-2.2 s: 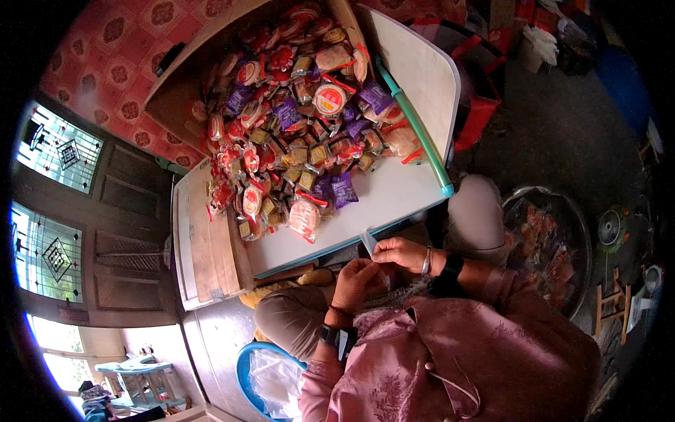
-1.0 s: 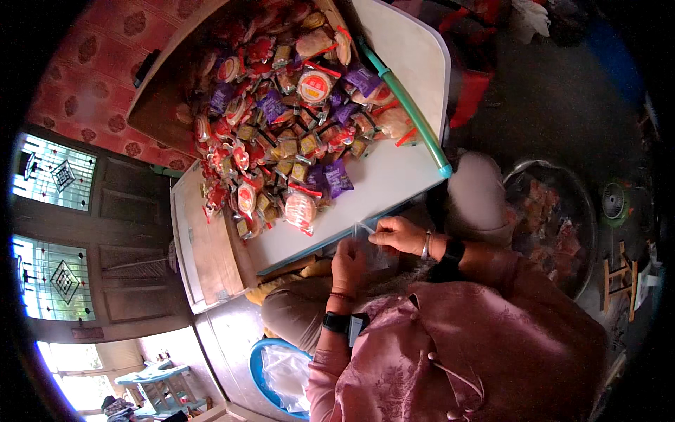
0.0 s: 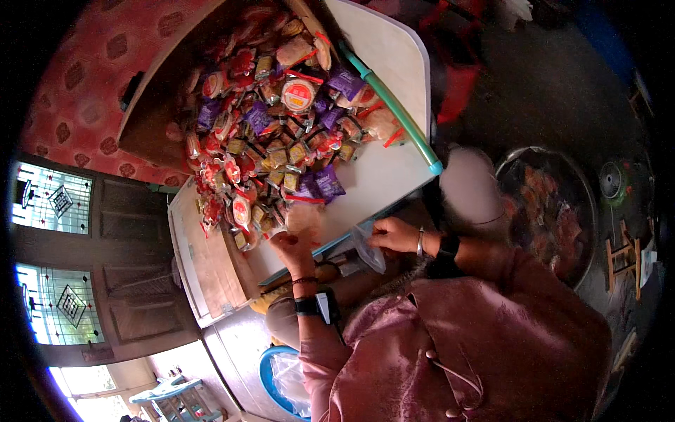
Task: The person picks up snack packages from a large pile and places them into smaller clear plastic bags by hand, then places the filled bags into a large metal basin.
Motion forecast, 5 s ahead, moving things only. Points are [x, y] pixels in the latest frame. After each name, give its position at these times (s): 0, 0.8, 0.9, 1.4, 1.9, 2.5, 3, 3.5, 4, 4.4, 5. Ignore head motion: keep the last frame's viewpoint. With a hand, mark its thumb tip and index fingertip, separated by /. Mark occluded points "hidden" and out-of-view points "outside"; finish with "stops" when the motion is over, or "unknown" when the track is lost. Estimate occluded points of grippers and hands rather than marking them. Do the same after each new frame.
round pastry in red-edged wrapper: [303, 218] [356, 256] [357, 258] hidden hidden [385, 232] [384, 235] [378, 245] [372, 256] stops
round pastry in red-edged wrapper: [242, 211] [242, 211] [242, 211] [242, 211] [242, 211] [242, 211] [242, 211] [242, 211] [242, 211] [241, 205] [299, 236]
left hand: [306, 230]/[288, 234] [352, 262]/[336, 251] [358, 263]/[341, 250] [368, 263]/[362, 266] [368, 262]/[364, 264] [371, 265]/[371, 260] [377, 270]/[378, 267] [366, 264]/[366, 262] [251, 228]/[245, 226] [248, 222]/[239, 219] [282, 251]/[284, 248]
right hand: [369, 241]/[378, 240] [368, 240]/[374, 240] [368, 246]/[373, 244] [366, 265]/[374, 260] [366, 268]/[372, 263] [366, 275]/[371, 268] [366, 278]/[372, 273] [367, 261]/[372, 257] [368, 254]/[374, 252] stops

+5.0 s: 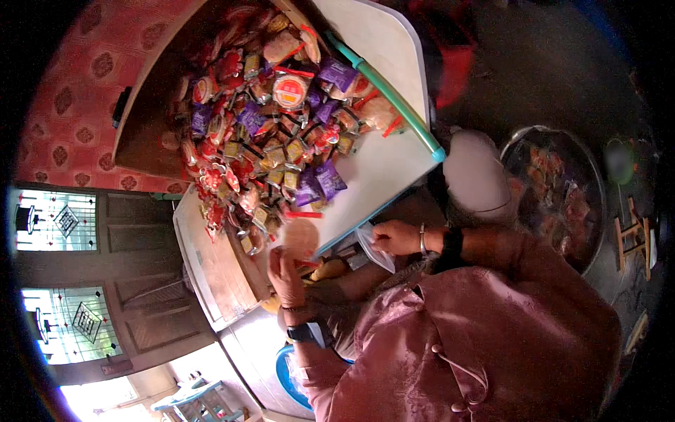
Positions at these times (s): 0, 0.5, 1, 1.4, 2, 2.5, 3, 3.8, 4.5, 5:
clear plastic bag: [374, 248] [376, 244] [374, 239] [373, 243] [366, 269] [349, 267] [353, 264] [343, 269] [348, 263] [347, 261]
round pastry in red-edged wrapper: [377, 250] [378, 251] [369, 255] [361, 258] [350, 263] [329, 270] [331, 267] [325, 270] [329, 267] [329, 265]
round pastry in red-edged wrapper: [301, 238] [360, 265] [371, 268] [381, 278] [380, 277] [359, 264] [363, 260] [367, 253] [361, 254] [359, 255]
left hand: [285, 254]/[288, 251] [344, 263]/[342, 265] [363, 261]/[360, 260] [355, 269]/[375, 265] [360, 277]/[366, 274] [350, 276]/[354, 270] [340, 274]/[350, 269] [326, 277]/[335, 264] [332, 275]/[343, 268] [336, 273]/[348, 259]
right hand: [373, 248]/[379, 242] [374, 242]/[375, 237] [375, 255]/[376, 250] [380, 268]/[381, 264] [379, 248]/[376, 247] [377, 257]/[375, 256] [377, 253]/[374, 250] [383, 245]/[383, 241] [380, 245]/[380, 242] [376, 246]/[376, 243]

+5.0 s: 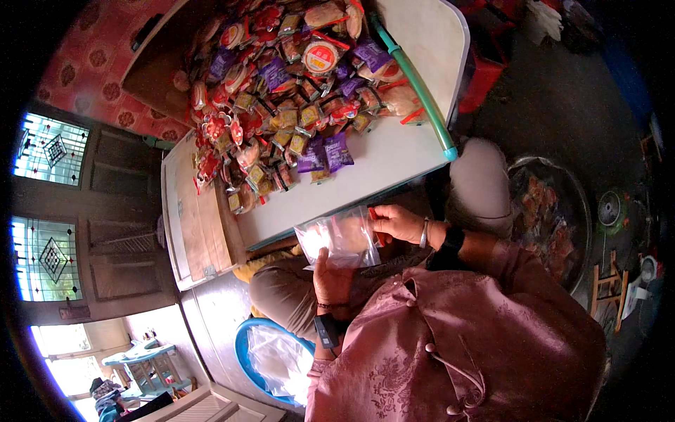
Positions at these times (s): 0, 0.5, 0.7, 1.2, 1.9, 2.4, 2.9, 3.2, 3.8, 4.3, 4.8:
clear plastic bag: [336, 238] [341, 241] [343, 241] [343, 240] [370, 226] [564, 159] [552, 256] [517, 228] hidden hidden hidden
round pastry in red-edged wrapper: [317, 238] [322, 241] [323, 241] [321, 241] [350, 222] [561, 138] hidden hidden hidden hidden hidden
round pastry in red-edged wrapper: [354, 232] [358, 236] [359, 236] [357, 234] [380, 217] [574, 174] hidden hidden hidden hidden hidden
left hand: [323, 249]/[337, 237] [319, 255]/[330, 244] [323, 252]/[335, 245] [325, 253]/[335, 250] [318, 248]/[331, 235] [328, 245]/[339, 234] [334, 245]/[342, 237] [330, 253]/[335, 240] [344, 250]/[352, 243] [331, 256]/[336, 246] [263, 323]/[264, 319]
right hand: [369, 229]/[370, 227] [374, 228]/[372, 226] [373, 227]/[373, 224] [371, 226]/[366, 228] [393, 220]/[392, 209] [579, 196]/[579, 192] [542, 277]/[546, 276] [517, 253]/[519, 254] [509, 221]/[508, 220] [462, 129]/[457, 131] [385, 198]/[387, 201]

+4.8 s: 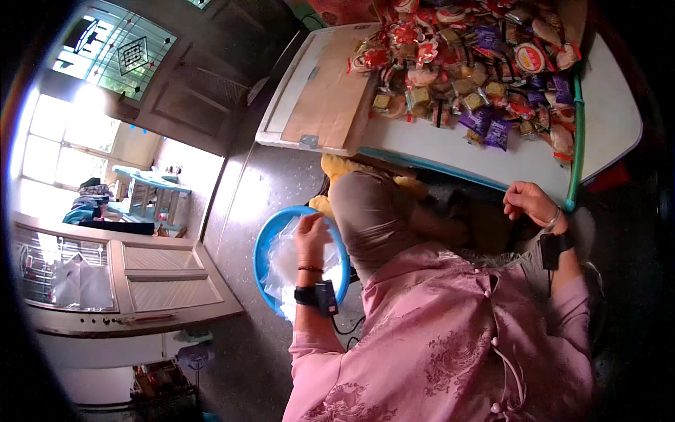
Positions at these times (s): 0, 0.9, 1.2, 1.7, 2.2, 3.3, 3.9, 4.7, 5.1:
clear plastic bag: hidden [297, 266] [290, 259] [329, 181] [469, 180] [481, 220] [466, 210] [474, 217] [477, 215]
small wrapped square cake: [475, 137] [475, 137] [475, 137] [475, 137] [475, 137] [475, 137] [475, 137] [466, 142] [462, 146]
left hand: [320, 219]/[323, 216] [281, 267]/[263, 262] [272, 251]/[264, 256] [307, 179]/[316, 173] [442, 169]/[452, 169] [483, 221]/[478, 217] [459, 196]/[458, 192] [472, 140]/[453, 126] [445, 152]/[433, 145]
right hand: [510, 195]/[508, 199] [502, 201]/[499, 201] [495, 209]/[493, 208] [488, 209]/[484, 207] [492, 215]/[482, 197] [481, 207]/[483, 211] [482, 208]/[484, 208] [486, 201]/[488, 205] [484, 201]/[487, 207]

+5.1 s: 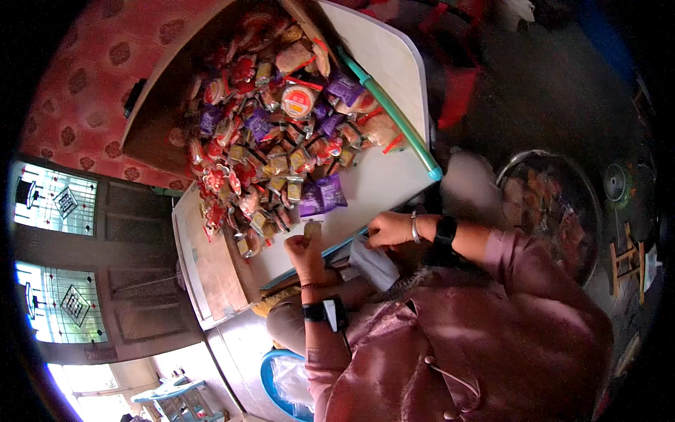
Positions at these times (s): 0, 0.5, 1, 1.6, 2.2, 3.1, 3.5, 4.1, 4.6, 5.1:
small wrapped square cake: [312, 230] [344, 264] [355, 256] hidden hidden hidden hidden hidden hidden hidden
small wrapped square cake: [294, 192] [294, 192] [294, 192] [294, 192] [293, 194] [361, 264] [367, 262] hidden hidden hidden
small wrapped brown cake: [282, 217] [282, 217] [282, 217] [282, 217] [282, 217] [282, 217] [282, 217] [282, 217] [280, 232] [335, 253]
left hand: [310, 240]/[299, 244] [356, 265]/[344, 261] [369, 258]/[353, 250] [363, 257]/[353, 259] [302, 202]/[282, 195] [367, 271]/[353, 263] [378, 267]/[368, 259] [297, 234]/[291, 227] [284, 228]/[279, 227] [335, 254]/[340, 247]

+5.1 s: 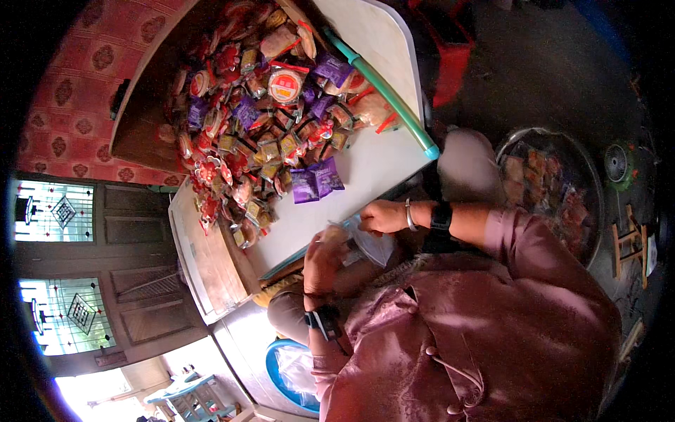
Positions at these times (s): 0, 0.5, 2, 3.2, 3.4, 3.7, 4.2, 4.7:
clear plastic bag: [372, 244] [376, 247] [368, 246] [377, 237] [383, 232] [384, 238] [379, 243] [368, 237]
small wrapped brown cake: [333, 236] [354, 242] hidden hidden hidden hidden hidden hidden
small wrapped square cake: [253, 209] [253, 209] [253, 209] [319, 224] [366, 246] [368, 253] hidden hidden
left hand: [333, 237]/[338, 231] [367, 253]/[364, 241] [339, 236]/[335, 239] [327, 225]/[317, 218] [374, 247]/[364, 230] [374, 250]/[365, 234] [387, 251]/[380, 236] [386, 262]/[364, 229]
right hand: [362, 227]/[372, 229] [361, 229]/[371, 230] [365, 230]/[377, 229] [376, 224]/[388, 228] [383, 222]/[389, 224] [384, 229]/[392, 234] [377, 239]/[385, 244] [374, 222]/[385, 236]

